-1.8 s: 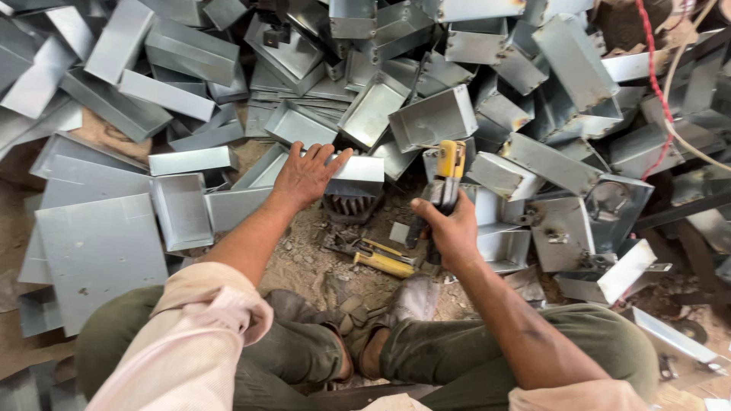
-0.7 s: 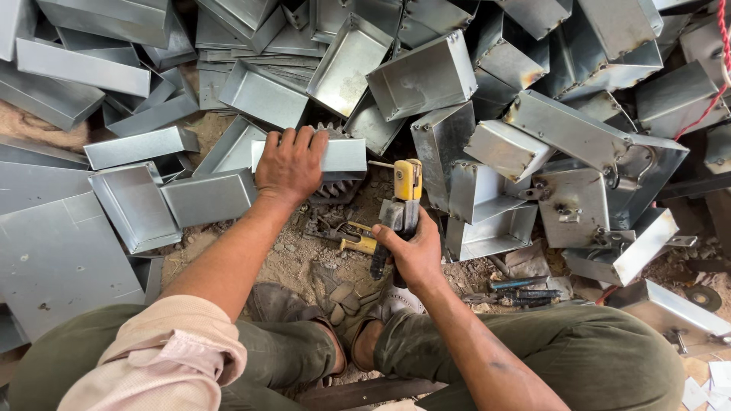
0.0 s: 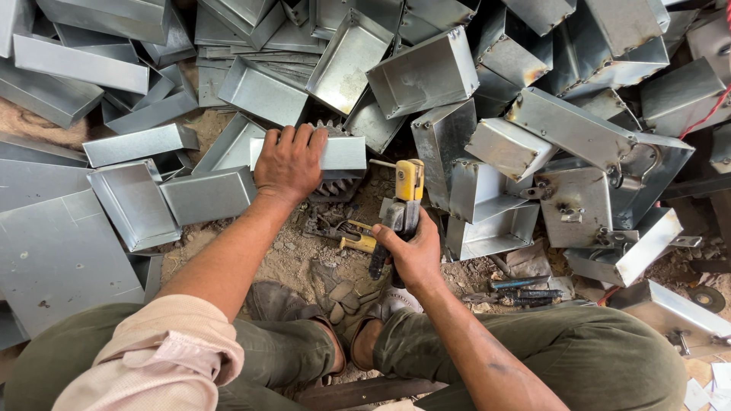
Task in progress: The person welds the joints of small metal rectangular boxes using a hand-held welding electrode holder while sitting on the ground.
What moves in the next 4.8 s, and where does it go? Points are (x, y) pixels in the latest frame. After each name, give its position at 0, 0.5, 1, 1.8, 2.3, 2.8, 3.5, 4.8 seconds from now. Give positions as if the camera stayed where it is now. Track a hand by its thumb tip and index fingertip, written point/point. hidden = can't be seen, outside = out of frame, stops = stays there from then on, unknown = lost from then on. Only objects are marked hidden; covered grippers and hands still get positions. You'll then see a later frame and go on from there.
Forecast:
yellow and black welding electrode holder: (405, 205) (440, 195) (427, 196) (409, 202) stops
left hand: (314, 141)/(317, 130) (311, 149)/(318, 132) (300, 129)/(310, 117) (320, 163)/(318, 125) stops
right hand: (376, 227)/(390, 215) (408, 209)/(421, 204) (397, 216)/(410, 209) (383, 224)/(395, 214) stops

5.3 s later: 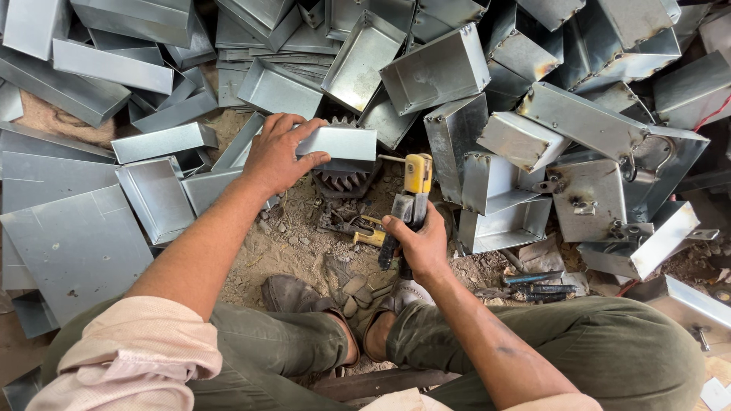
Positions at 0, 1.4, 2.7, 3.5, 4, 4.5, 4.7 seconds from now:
yellow and black welding electrode holder: (413, 200) (410, 199) (412, 197) (434, 189) (427, 189) (450, 191) (447, 194)
left hand: (329, 163)/(324, 125) (329, 163)/(323, 124) (330, 162)/(325, 126) (330, 157)/(326, 122) (328, 172)/(326, 119) (300, 148)/(312, 125) (295, 144)/(308, 123)
right hand: (387, 221)/(401, 210) (384, 220)/(399, 211) (387, 217)/(398, 208) (405, 207)/(419, 199) (399, 209)/(413, 200) (419, 206)/(433, 202) (413, 211)/(429, 203)

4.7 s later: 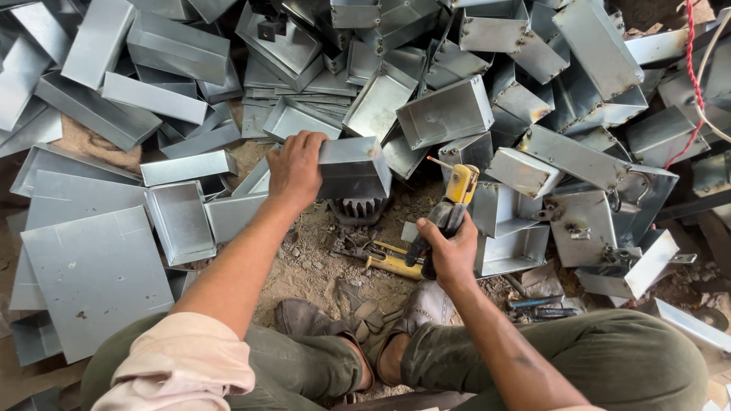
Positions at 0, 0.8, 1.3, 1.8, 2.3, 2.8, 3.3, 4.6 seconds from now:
yellow and black welding electrode holder: (452, 207) (426, 208) stops
left hand: (309, 161)/(322, 142) (315, 156)/(324, 145) (349, 200)/(323, 154) (409, 267)/(388, 256) (410, 268)/(387, 260) (408, 268)/(386, 256) (410, 269)/(390, 253) (415, 276)/(393, 259)
right hand: (421, 222)/(435, 215) (399, 221)/(412, 217) (398, 221)/(409, 218) (399, 223)/(410, 219) (399, 226)/(410, 221) (398, 225)/(408, 222) (399, 227)/(411, 223) (405, 227)/(413, 225)

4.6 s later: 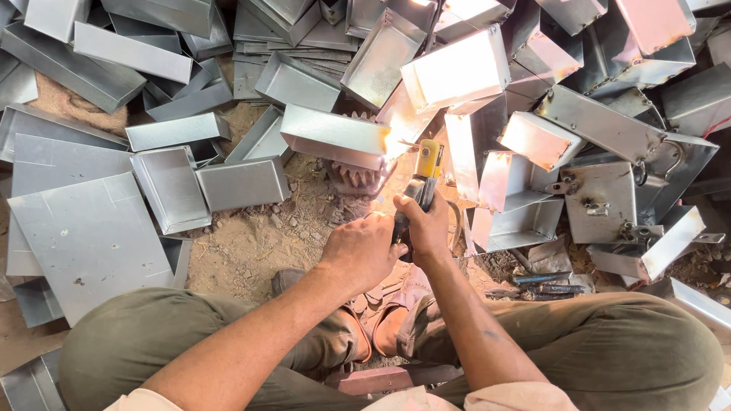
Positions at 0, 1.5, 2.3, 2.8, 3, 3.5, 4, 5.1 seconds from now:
left hand: (407, 250)/(385, 232) (406, 234)/(384, 222) (409, 252)/(385, 238) (410, 250)/(386, 236) (406, 236)/(386, 227) stops
right hand: (400, 200)/(408, 199) (406, 189)/(414, 180) (406, 198)/(407, 193) (417, 191)/(422, 181) (409, 189)/(415, 181) (411, 188)/(435, 168) (409, 190)/(420, 175) (407, 191)/(421, 168)

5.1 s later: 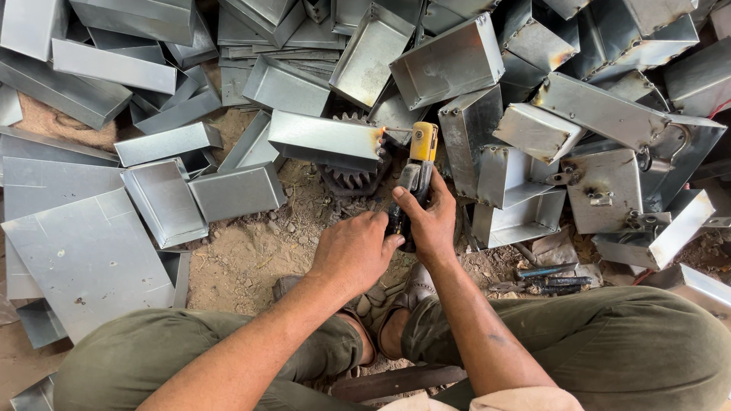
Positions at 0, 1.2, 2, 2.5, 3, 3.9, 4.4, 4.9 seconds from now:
small rectangular metal box: (324, 140) (324, 140) (335, 139) (337, 172) (340, 180) (345, 137) (342, 159) (352, 145)
yellow and black welding electrode holder: (417, 169) (423, 167) (431, 165) (454, 165) (459, 169) (454, 169) (462, 169) (438, 171)
left hand: (401, 241)/(377, 237) (400, 242)/(378, 234) (320, 146)/(330, 99) (304, 150)/(320, 127) (298, 162)/(315, 137) (368, 171)/(363, 153) (333, 142)/(338, 135) (346, 123)/(354, 121)
right hand: (398, 191)/(412, 166) (402, 189)/(416, 170) (406, 182)/(422, 164) (428, 178)/(441, 167) (432, 179)/(444, 169) (423, 178)/(439, 171) (428, 180)/(444, 171) (409, 191)/(428, 173)

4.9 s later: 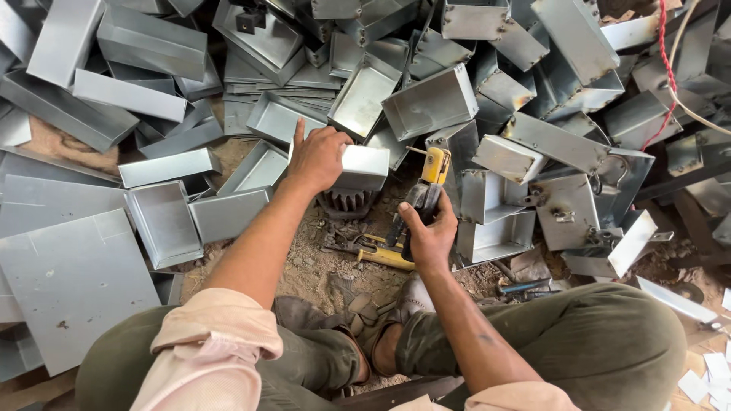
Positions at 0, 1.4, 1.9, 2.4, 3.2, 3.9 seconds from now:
small rectangular metal box: (348, 167) (331, 163) stops
yellow and black welding electrode holder: (428, 188) (408, 190) stops
left hand: (344, 146)/(350, 145) (388, 242)/(382, 244) (388, 245)/(383, 240) (390, 245)/(385, 243) (391, 243)/(386, 243) (389, 236)/(385, 245)
right hand: (403, 206)/(419, 191) (387, 207)/(413, 182) (393, 208)/(414, 188) stops

